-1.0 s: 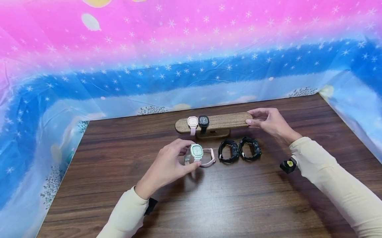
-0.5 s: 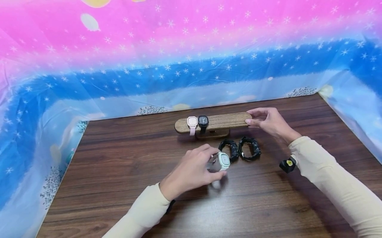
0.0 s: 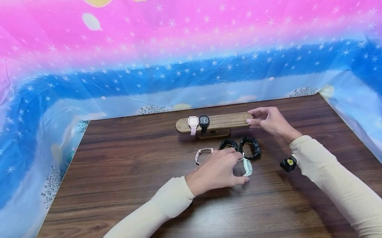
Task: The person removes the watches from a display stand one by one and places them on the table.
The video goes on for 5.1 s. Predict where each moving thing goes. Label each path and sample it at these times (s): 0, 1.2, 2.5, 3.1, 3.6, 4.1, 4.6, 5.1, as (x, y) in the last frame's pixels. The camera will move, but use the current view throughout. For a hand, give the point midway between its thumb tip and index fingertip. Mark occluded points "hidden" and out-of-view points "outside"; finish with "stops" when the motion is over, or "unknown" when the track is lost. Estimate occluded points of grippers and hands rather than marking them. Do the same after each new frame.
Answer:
mint green watch: (246, 168) (264, 174) (256, 176) stops
left hand: (239, 167) (253, 178) (247, 163) (209, 131) (191, 122) (186, 122) (190, 125) (192, 126)

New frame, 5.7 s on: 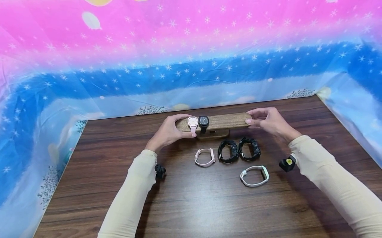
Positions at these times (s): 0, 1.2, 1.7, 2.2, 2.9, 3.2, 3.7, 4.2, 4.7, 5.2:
pink square-faced watch: (192, 124) (186, 124) (186, 124) (186, 124) (185, 124) (186, 124) (182, 125) (175, 125) (168, 128) (172, 135)
left hand: (190, 126) (185, 127) (184, 127) (185, 127) (185, 127) (185, 126) (182, 127) (176, 127) (169, 130) (171, 137)

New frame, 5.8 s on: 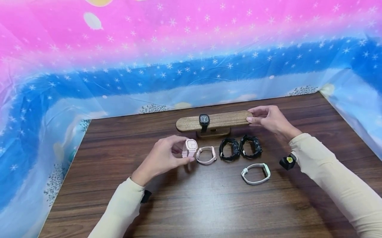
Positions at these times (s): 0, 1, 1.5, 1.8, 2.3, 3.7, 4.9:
pink square-faced watch: (190, 147) (220, 165) (225, 170) (227, 172) stops
left hand: (188, 149) (215, 165) (217, 173) (218, 174) (219, 175) (219, 155) (198, 122)

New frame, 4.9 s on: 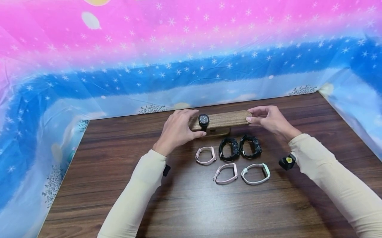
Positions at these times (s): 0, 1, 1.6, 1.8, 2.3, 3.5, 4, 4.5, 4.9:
black square-faced watch: (204, 121) (203, 121) (199, 122) (197, 122) (190, 123) (178, 124) (172, 127) (169, 136) (174, 145)
left hand: (198, 122) (201, 123) (196, 124) (194, 124) (189, 124) (177, 126) (171, 128) (168, 136) (174, 146)

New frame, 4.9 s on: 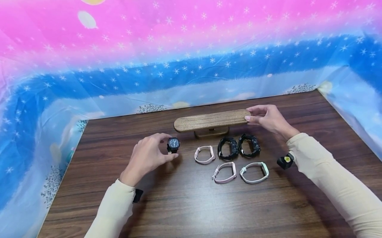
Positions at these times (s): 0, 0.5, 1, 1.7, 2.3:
black square-faced watch: (173, 145) (184, 157) (190, 164) (198, 171) hidden
left hand: (172, 145) (182, 157) (188, 164) (193, 173) unknown

